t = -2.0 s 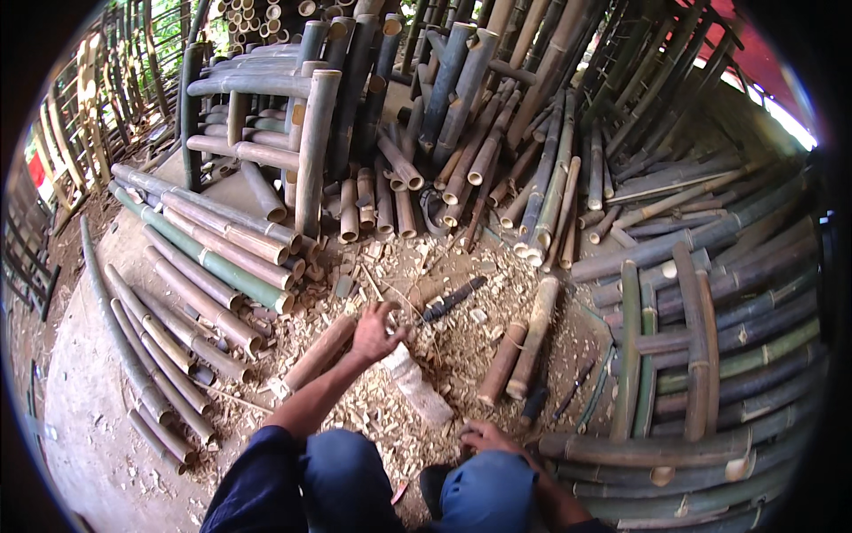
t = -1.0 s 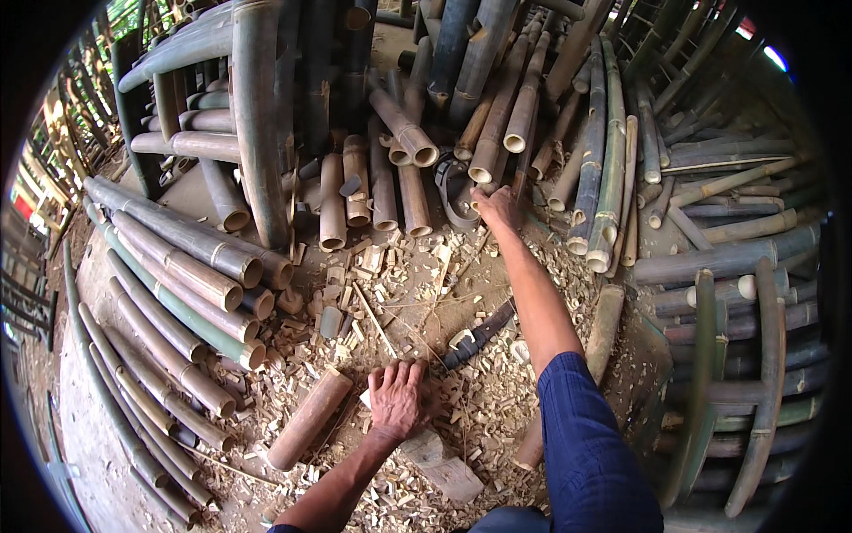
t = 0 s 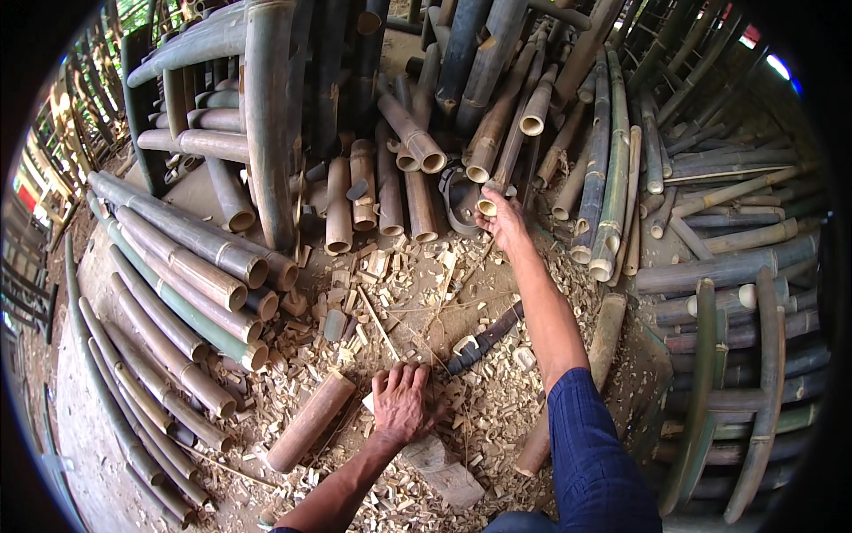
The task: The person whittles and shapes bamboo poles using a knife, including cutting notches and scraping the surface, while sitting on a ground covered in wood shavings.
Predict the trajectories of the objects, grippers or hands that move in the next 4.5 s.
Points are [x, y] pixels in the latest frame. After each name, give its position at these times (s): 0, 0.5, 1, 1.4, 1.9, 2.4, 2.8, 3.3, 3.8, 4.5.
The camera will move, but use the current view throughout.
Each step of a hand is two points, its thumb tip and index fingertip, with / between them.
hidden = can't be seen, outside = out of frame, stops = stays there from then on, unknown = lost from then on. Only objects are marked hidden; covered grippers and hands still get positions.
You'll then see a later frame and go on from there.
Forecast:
long brown bamboo pole: [497, 117] [497, 117] [494, 120] [498, 209] [469, 349] [361, 449] [363, 453] [359, 439] stops
left hand: [444, 403]/[424, 365] [442, 403]/[422, 367] [444, 403]/[428, 366] [442, 388]/[425, 355] [499, 402]/[489, 379] outside/[289, 522] [310, 517]/[297, 496] outside outside outside
right hand: [483, 187]/[488, 191] [467, 181]/[504, 169] [474, 167]/[473, 182] [461, 270]/[464, 265] outside/[404, 505] [448, 482]/[469, 458] [424, 526]/[421, 515] outside outside [535, 438]/[537, 439]

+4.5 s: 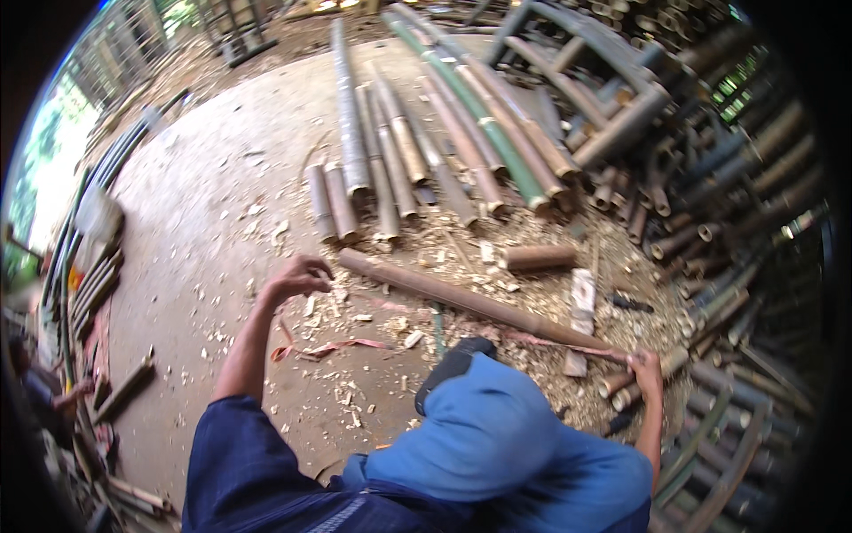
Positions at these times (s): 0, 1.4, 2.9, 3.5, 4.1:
pink measuring ribbon: [419, 314] [408, 286] [400, 283] [400, 284] [392, 282]
left hand: [329, 288]/[330, 280] [331, 254]/[331, 258] [315, 251]/[314, 254] [315, 252]/[314, 255] [304, 244]/[304, 247]
right hand: [629, 359]/[629, 361] [636, 373]/[638, 378] [633, 360]/[634, 366] stops

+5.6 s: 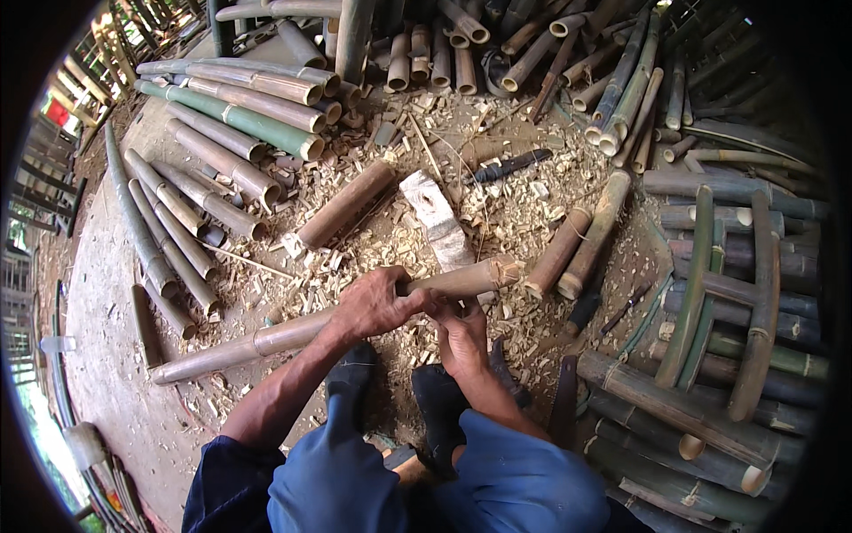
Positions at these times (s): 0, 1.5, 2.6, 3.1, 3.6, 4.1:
long brown bamboo pole: [339, 320] [386, 234] [328, 286] [332, 288] [331, 289] [325, 293]
orange-handled hand saw: [564, 400] [552, 440] [531, 360] [504, 328] [486, 284] [490, 343]
left hand: [431, 299]/[405, 293] [443, 236]/[409, 221] [450, 244]/[421, 253] [453, 246]/[424, 254] [441, 274]/[423, 255] [415, 264]/[415, 257]
right hand: [430, 307]/[444, 285] [535, 504]/[552, 502] [547, 410]/[552, 381] [502, 362]/[506, 333] [492, 324]/[497, 299] [502, 393]/[507, 367]

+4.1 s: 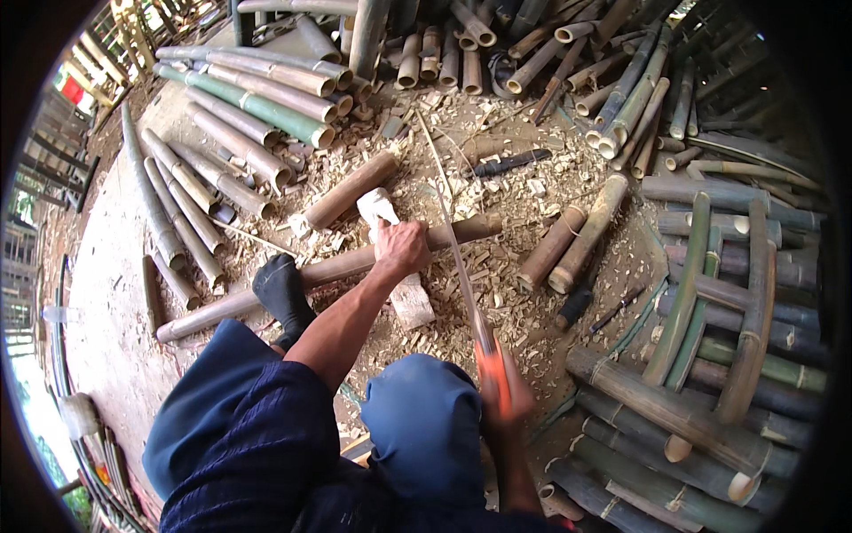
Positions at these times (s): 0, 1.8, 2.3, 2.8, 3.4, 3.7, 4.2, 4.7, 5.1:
long brown bamboo pole: [330, 270] [332, 267] [333, 267] [337, 265] [343, 260] [340, 260] [305, 273] stops
orange-handled hand saw: [475, 313] [492, 372] [493, 374] [489, 348] [471, 254] [484, 342] [477, 328] [490, 312] [633, 268]
small bamboo offcut with node: hidden hidden hidden [477, 226] [477, 226] [477, 226] [473, 220] [549, 176] [300, 156]
left hand: [418, 248]/[419, 242] [422, 247]/[422, 244] [419, 249]/[420, 248] [422, 246]/[421, 241] [422, 249]/[423, 240] [418, 248]/[417, 237] [487, 239]/[476, 230] [560, 204]/[538, 179] [329, 145]/[316, 152]
right hand: [489, 373]/[496, 350] [503, 415]/[509, 388] [504, 428]/[510, 401] [494, 387]/[505, 361] [468, 321]/[477, 302] [484, 382]/[497, 353] [478, 371]/[490, 343] [487, 341]/[502, 316] [611, 283]/[635, 272]

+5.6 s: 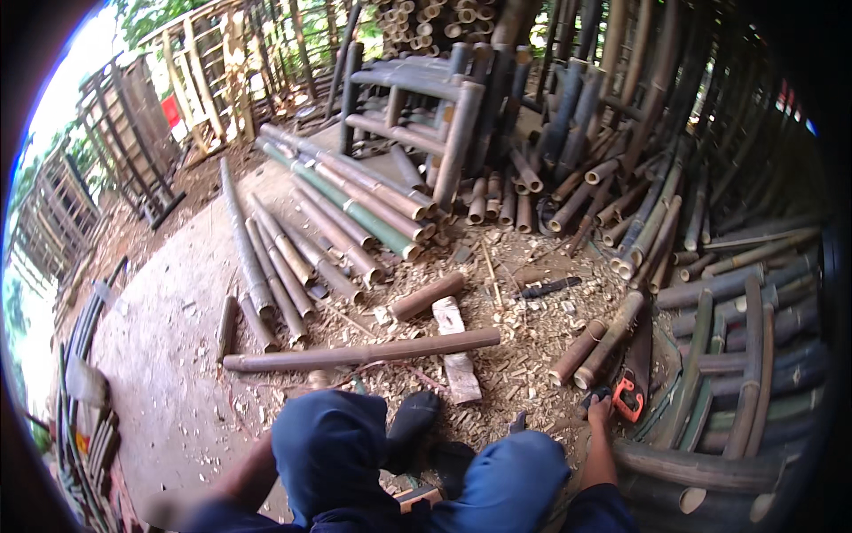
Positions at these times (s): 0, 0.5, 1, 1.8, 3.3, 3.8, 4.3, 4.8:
long brown bamboo pole: [362, 354] [362, 354] [362, 354] [382, 363] [362, 391] [354, 391] [361, 392] [361, 392]
pink measuring ribbon: [366, 369] [366, 369] [329, 373] [262, 395] stops
dark-handled long knife: [600, 388] [600, 388] [604, 392] [548, 349] [469, 340] [480, 346] [556, 374] [537, 357]
small bamboo offcut with node: [317, 381] [385, 173] hidden hidden hidden hidden hidden hidden
left hand: [327, 370]/[333, 376] [423, 270]/[419, 265] [362, 391]/[346, 381] [383, 374]/[375, 345] [398, 390]/[396, 382] [401, 387]/[402, 365] [224, 352]/[202, 336] [223, 337]/[207, 336]
right hand: [593, 399]/[608, 395] [594, 403]/[618, 389] [601, 406]/[622, 394] [541, 398]/[550, 388] [507, 395]/[511, 373] [511, 389]/[519, 379] [574, 413]/[589, 401] [562, 404]/[576, 390]

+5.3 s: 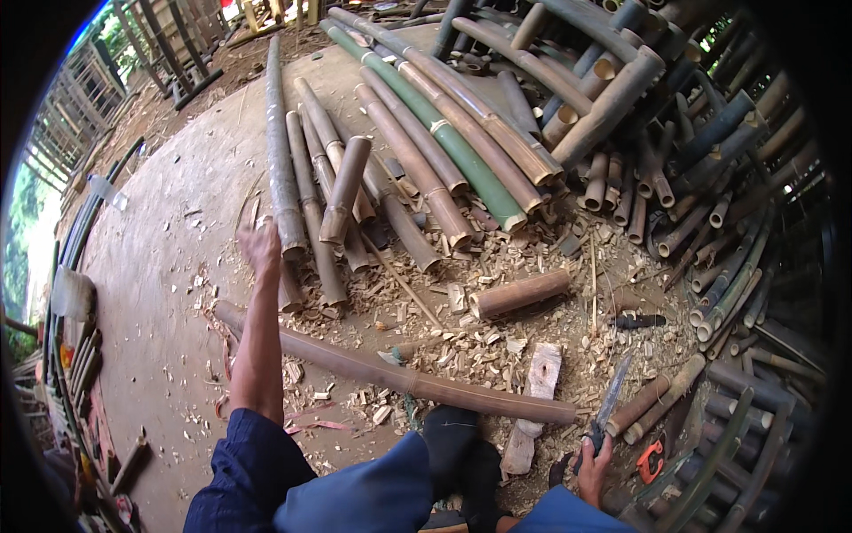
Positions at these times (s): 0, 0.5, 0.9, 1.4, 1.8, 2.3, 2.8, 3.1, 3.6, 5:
long brown bamboo pole: [390, 374] [390, 374] [390, 374] [406, 377] [395, 368] [393, 368] [397, 362] [395, 366] [392, 369] [396, 351]
dark-handled long knife: [607, 406] [614, 427] [604, 418] [584, 407] [560, 396] [560, 391] [554, 403] [545, 389] [559, 403] [558, 398]
short grey-brown bamboo tube: [346, 189] [321, 199] stops
short pinkish-brown bamboo tube: [281, 268] [278, 214] [393, 186] [399, 176] stops
left hand: [286, 225]/[256, 233] [289, 244]/[276, 246] [410, 224]/[375, 197] [444, 403]/[451, 369] [418, 384]/[425, 373] [423, 379]/[426, 372] [423, 383]/[427, 372] [427, 378]/[430, 371] [428, 380]/[434, 369] [427, 365]/[429, 359]
right hand: [590, 444]/[598, 434] [589, 452]/[593, 446] [582, 449]/[584, 445] [577, 449]/[591, 431] [567, 440]/[583, 417] [570, 433]/[582, 428] [567, 431]/[579, 420] [567, 432]/[579, 421] [568, 433]/[581, 422] [565, 435]/[579, 429]

